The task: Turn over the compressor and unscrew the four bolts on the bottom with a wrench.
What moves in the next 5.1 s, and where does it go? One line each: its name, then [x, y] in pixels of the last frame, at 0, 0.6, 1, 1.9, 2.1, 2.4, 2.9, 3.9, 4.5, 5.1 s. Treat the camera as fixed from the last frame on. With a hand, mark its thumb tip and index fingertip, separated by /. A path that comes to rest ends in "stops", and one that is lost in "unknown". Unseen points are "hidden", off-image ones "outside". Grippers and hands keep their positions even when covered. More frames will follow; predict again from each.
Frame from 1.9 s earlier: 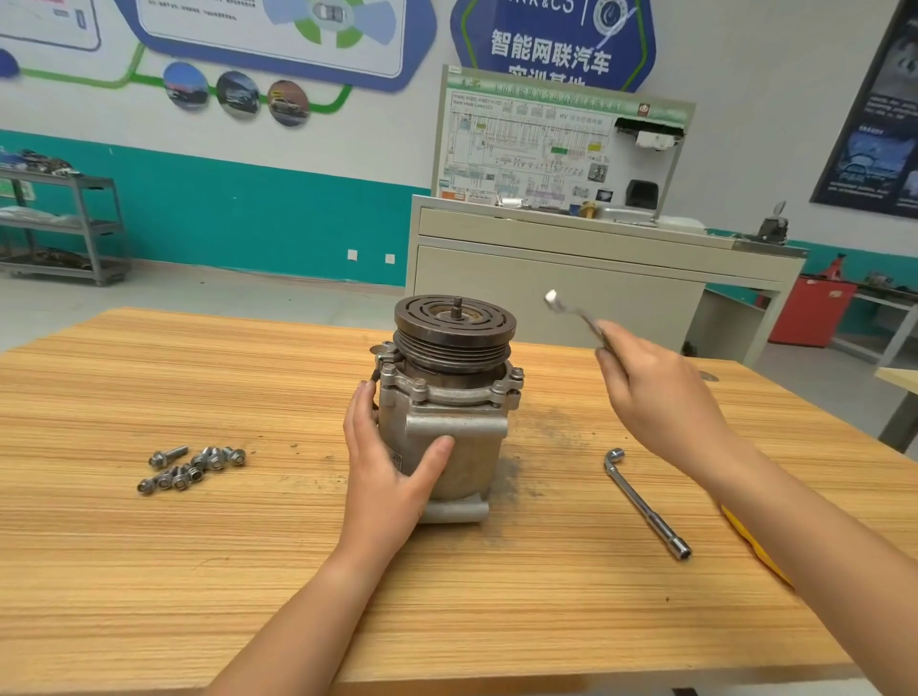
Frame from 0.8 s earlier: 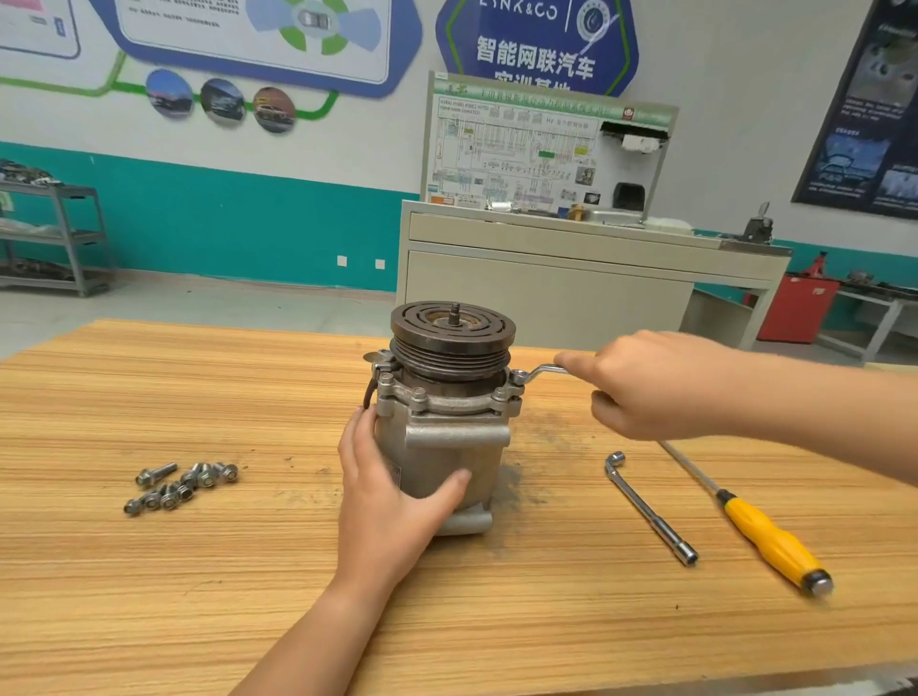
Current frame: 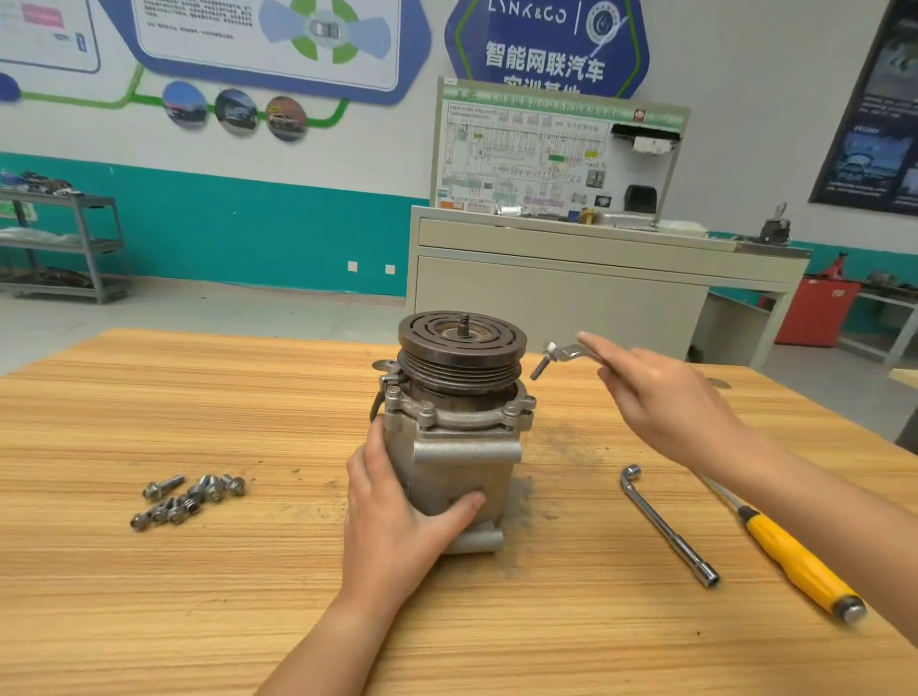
offset ring wrench: [610, 363] [622, 407] [600, 474] [589, 504] [586, 524] [600, 522] [591, 443] [599, 445] [600, 423] [605, 390]
steel flange bolt: [544, 363] [538, 376] [503, 428] [162, 492] [108, 502] [114, 520] [122, 527] stops
left hand: [482, 504]/[380, 408] [478, 492]/[381, 411] [515, 436]/[499, 402] [107, 471]/[112, 470] [121, 479]/[125, 476] [139, 494]/[134, 492] [339, 449]/[289, 364] [461, 477]/[402, 363] [491, 454]/[404, 364] [459, 458]/[363, 373]
right hand: [598, 368]/[574, 324] [598, 403]/[569, 359] [571, 480]/[535, 422] [565, 508]/[551, 459] [567, 526]/[547, 488] [576, 522]/[559, 484] [590, 450]/[572, 408] [580, 434]/[558, 409] [577, 406]/[563, 395] [618, 378]/[551, 342]

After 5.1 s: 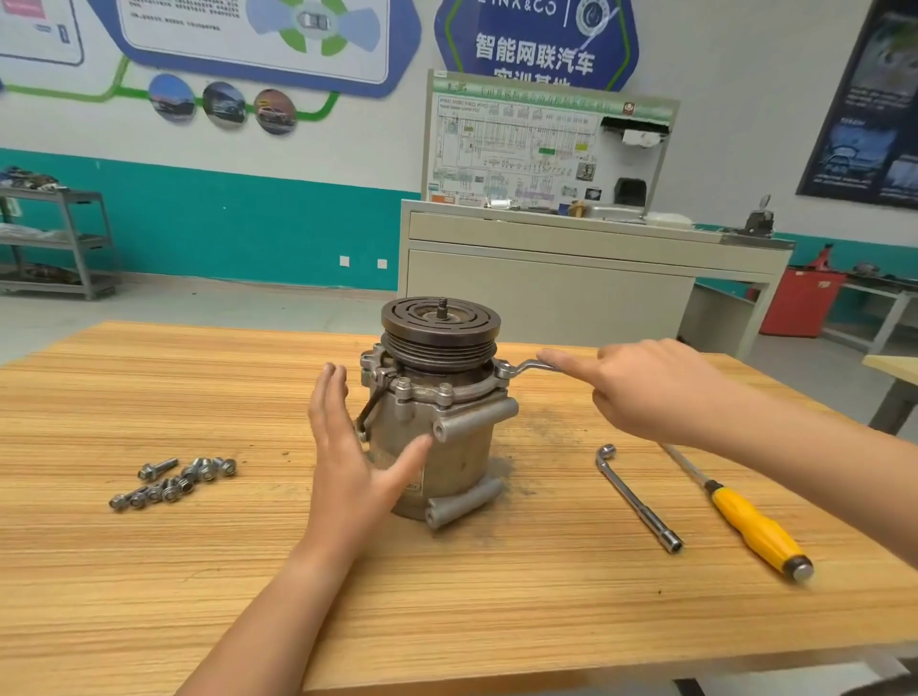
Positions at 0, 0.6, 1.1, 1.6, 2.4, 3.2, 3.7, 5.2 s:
offset ring wrench: [574, 370] [523, 325] [583, 386] [604, 386] [529, 342] [577, 375] [564, 374] [592, 387]
left hand: [436, 434]/[344, 355] [422, 434]/[372, 381] [366, 420]/[374, 433] [369, 422]/[368, 462] stops
right hand: [585, 359]/[524, 326] [518, 322]/[511, 315] [566, 379]/[544, 352] [598, 379]/[552, 350] [548, 331]/[525, 332] [582, 375]/[533, 333] [564, 378]/[521, 331] [588, 381]/[547, 350]

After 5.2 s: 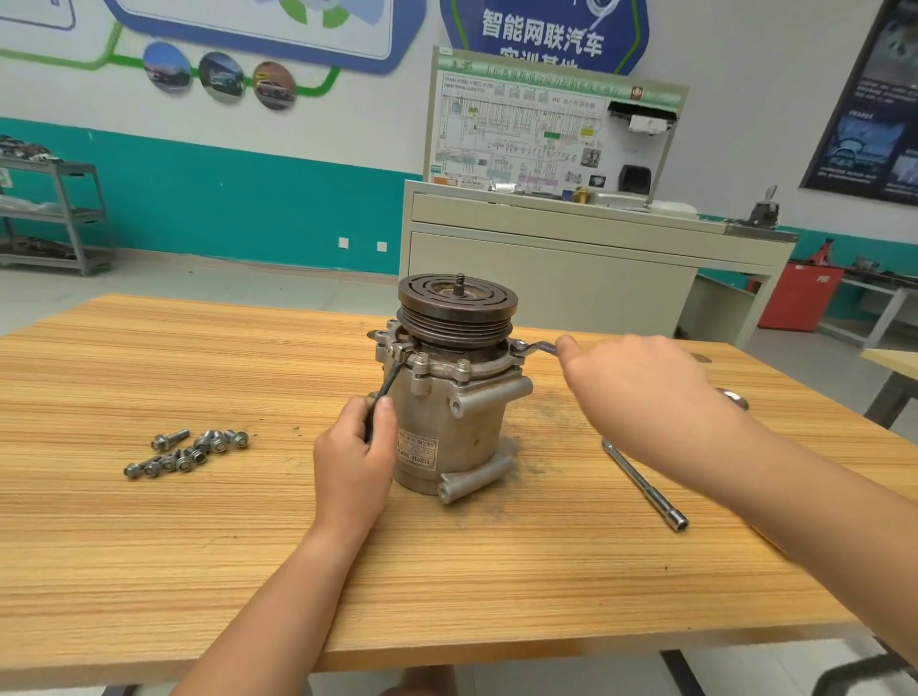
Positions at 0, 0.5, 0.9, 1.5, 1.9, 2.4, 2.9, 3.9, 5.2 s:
offset ring wrench: [610, 366] [577, 328] [552, 308] [603, 350] [607, 386] [557, 319] [609, 292] [579, 352] [596, 343]
right hand: [607, 360]/[565, 329] [603, 314]/[561, 308] [555, 301]/[545, 292] [622, 355]/[589, 328] [589, 385]/[557, 321] [574, 313]/[559, 318] [593, 304]/[588, 272] [573, 366]/[582, 366] [598, 347]/[581, 329]

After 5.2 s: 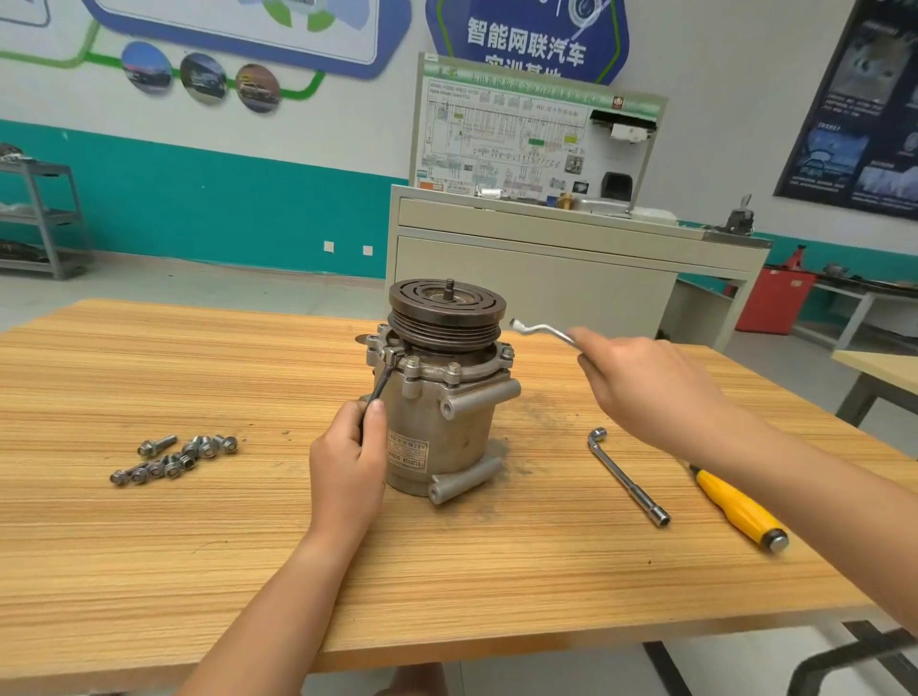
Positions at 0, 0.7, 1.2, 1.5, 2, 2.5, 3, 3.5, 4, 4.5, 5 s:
offset ring wrench: [581, 346] [581, 352] [508, 324] [593, 304] [599, 370] [562, 321] [587, 286] [601, 377] [577, 321] [548, 297] [575, 352]
right hand: [583, 350]/[566, 332] [598, 355]/[544, 317] [523, 324]/[506, 322] [580, 317]/[574, 287] [585, 368]/[548, 331] [575, 312]/[538, 306] [562, 291]/[569, 256] [583, 370]/[541, 313] [590, 310]/[536, 302] [540, 300]/[536, 278] [594, 361]/[553, 340]

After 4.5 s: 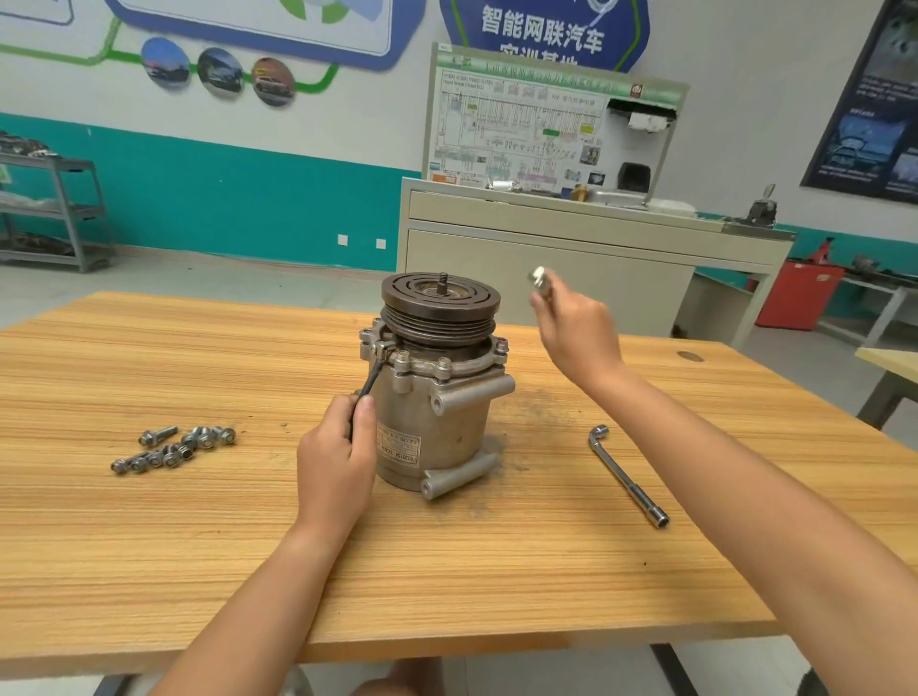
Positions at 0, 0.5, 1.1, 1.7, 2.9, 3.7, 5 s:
offset ring wrench: [546, 291] [570, 348] [591, 339] [588, 275] [502, 320] [586, 368] [567, 355]
right hand: [538, 294]/[535, 271] [589, 357]/[549, 335] [590, 332]/[559, 319] [566, 284]/[563, 257] [519, 327]/[495, 319] [556, 363]/[530, 332] [563, 356]/[544, 332]

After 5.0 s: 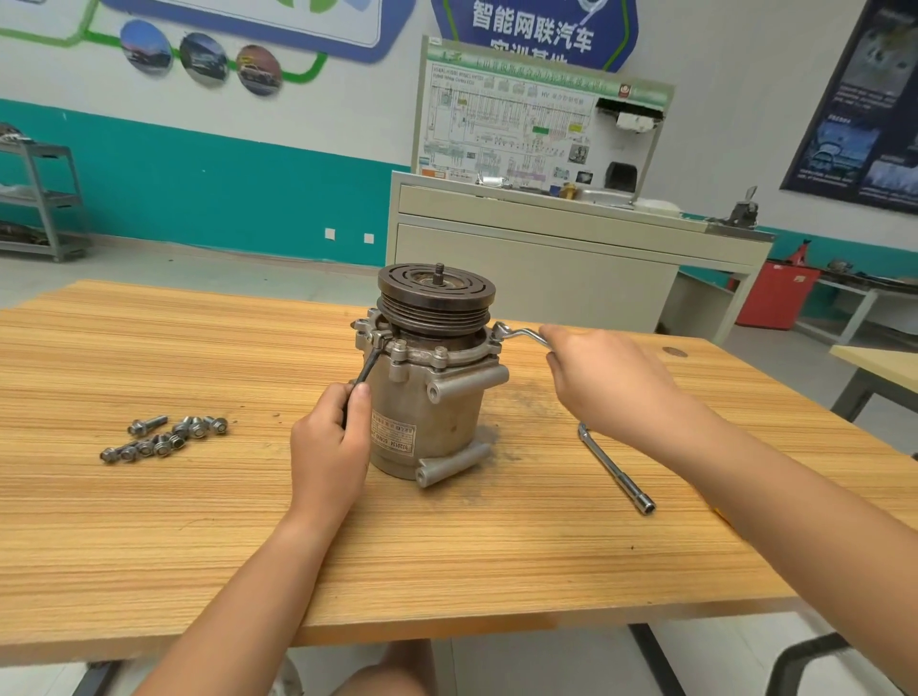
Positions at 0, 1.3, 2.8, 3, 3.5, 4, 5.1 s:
offset ring wrench: [559, 346] [576, 281] [568, 267] [584, 318] [583, 356] [536, 309] [582, 368]
right hand: [556, 347]/[537, 324] [567, 290]/[559, 275] [552, 272]/[542, 258] [571, 314]/[547, 274] [564, 351]/[538, 309] [554, 299]/[526, 294] [552, 351]/[518, 307]

